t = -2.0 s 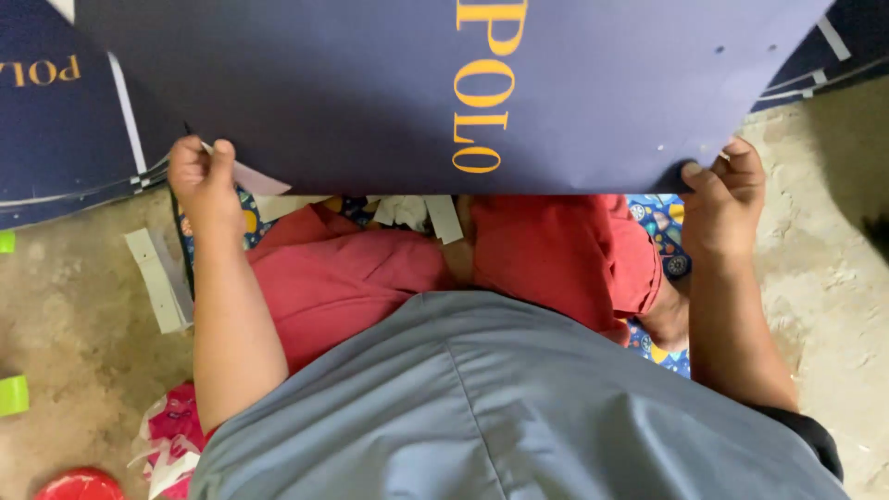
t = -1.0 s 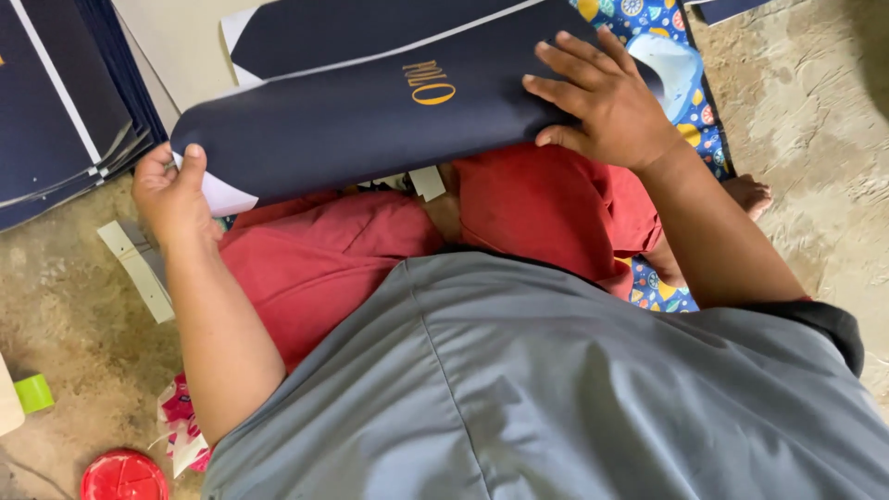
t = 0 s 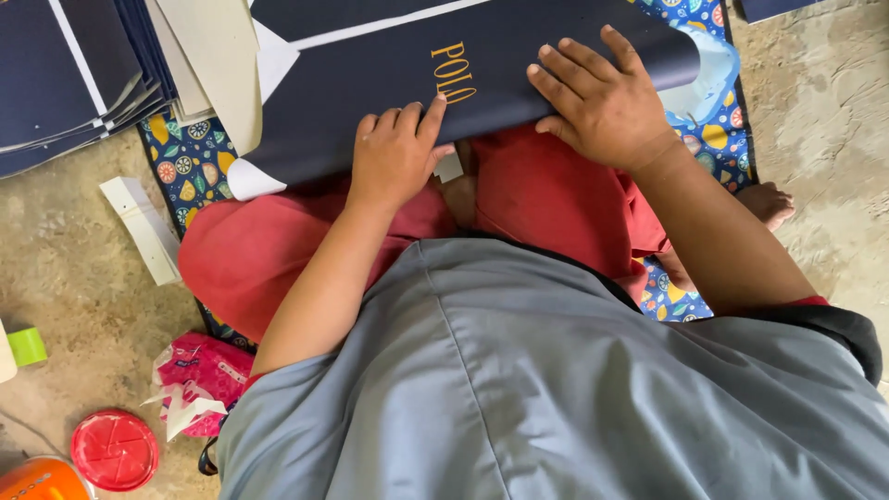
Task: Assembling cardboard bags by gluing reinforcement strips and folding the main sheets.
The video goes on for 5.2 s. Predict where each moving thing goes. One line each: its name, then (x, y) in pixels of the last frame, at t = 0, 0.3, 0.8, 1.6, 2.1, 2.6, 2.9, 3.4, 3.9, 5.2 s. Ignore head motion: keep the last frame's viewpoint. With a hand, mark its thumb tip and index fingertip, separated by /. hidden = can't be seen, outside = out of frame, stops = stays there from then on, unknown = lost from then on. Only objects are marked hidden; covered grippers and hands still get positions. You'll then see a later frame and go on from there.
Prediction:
navy POLO paper bag sheet: (444, 76) (441, 81) (453, 76) (434, 80) (432, 88) (432, 93) (423, 94) (425, 59) outside outside
left hand: (447, 147)/(437, 95) (447, 142)/(438, 92) (449, 139)/(449, 99) (465, 132)/(465, 103) (489, 126)/(485, 107) (413, 144)/(408, 121) (293, 159)/(286, 150) (240, 99)/(217, 127) (370, 148)/(332, 73) (74, 123)/(71, 113)
right hand: (538, 121)/(534, 66) (535, 122)/(532, 71) (544, 117)/(540, 88) (642, 87)/(639, 69) (645, 103)/(658, 53) (519, 129)/(506, 119) (525, 126)/(513, 115) (536, 127)/(518, 111) outside (279, 14)/(282, 0)

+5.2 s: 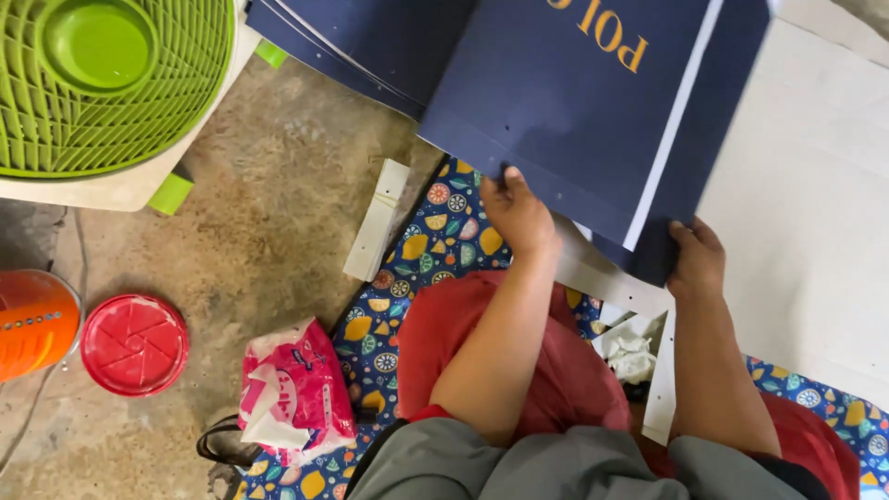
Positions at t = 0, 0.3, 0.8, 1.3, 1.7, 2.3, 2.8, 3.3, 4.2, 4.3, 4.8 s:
navy POLO paper bag sheet: (604, 90) (630, 100) (627, 94) (642, 113) (691, 127) (707, 135) (708, 122) (535, 136) (410, 104) outside outside
navy POLO paper bag sheet: (382, 39) (382, 39) (382, 39) (382, 39) (382, 39) (434, 48) (427, 39) (575, 34) (459, 26) (447, 25) (562, 68)
left hand: (509, 172)/(512, 162) (536, 183)/(528, 175) (531, 192)/(522, 180) (556, 206)/(529, 195) (594, 223)/(570, 219) (598, 218)/(586, 218) (594, 216)/(590, 211) (500, 155)/(481, 144) (490, 142)/(440, 150) (493, 143)/(448, 151) (443, 146)/(451, 157)
right hand: (679, 228)/(681, 216) (690, 233)/(690, 221) (702, 226)/(708, 208) (711, 245)/(732, 224) (583, 134)/(590, 113) (539, 70)/(566, 74) (563, 36)/(571, 14) (728, 104)/(745, 64) (600, 74)/(617, 56) (590, 62)/(603, 44) (721, 177)/(730, 160)

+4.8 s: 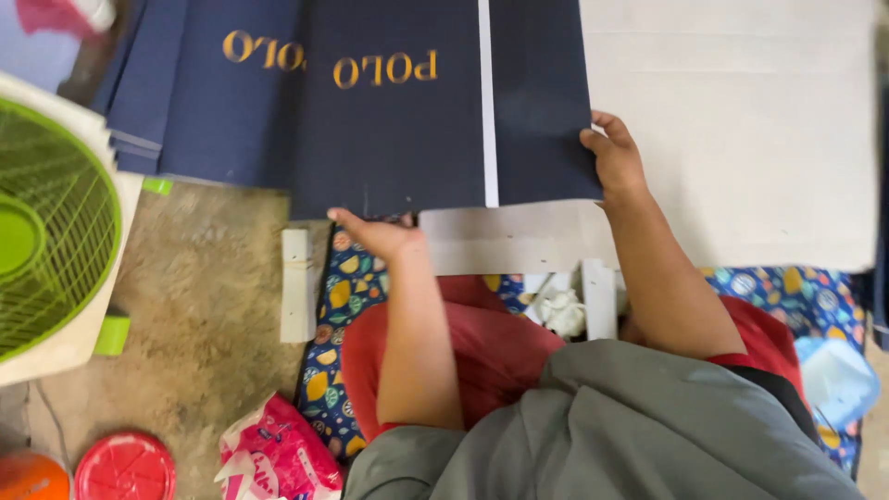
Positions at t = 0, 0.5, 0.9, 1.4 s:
navy POLO paper bag sheet: (438, 90) (727, 180) outside outside
left hand: (329, 201)/(352, 205) (488, 214)/(463, 219) (592, 246)/(574, 242) outside
right hand: (587, 134)/(588, 117) (807, 243)/(728, 209) (817, 266)/(849, 256) unknown

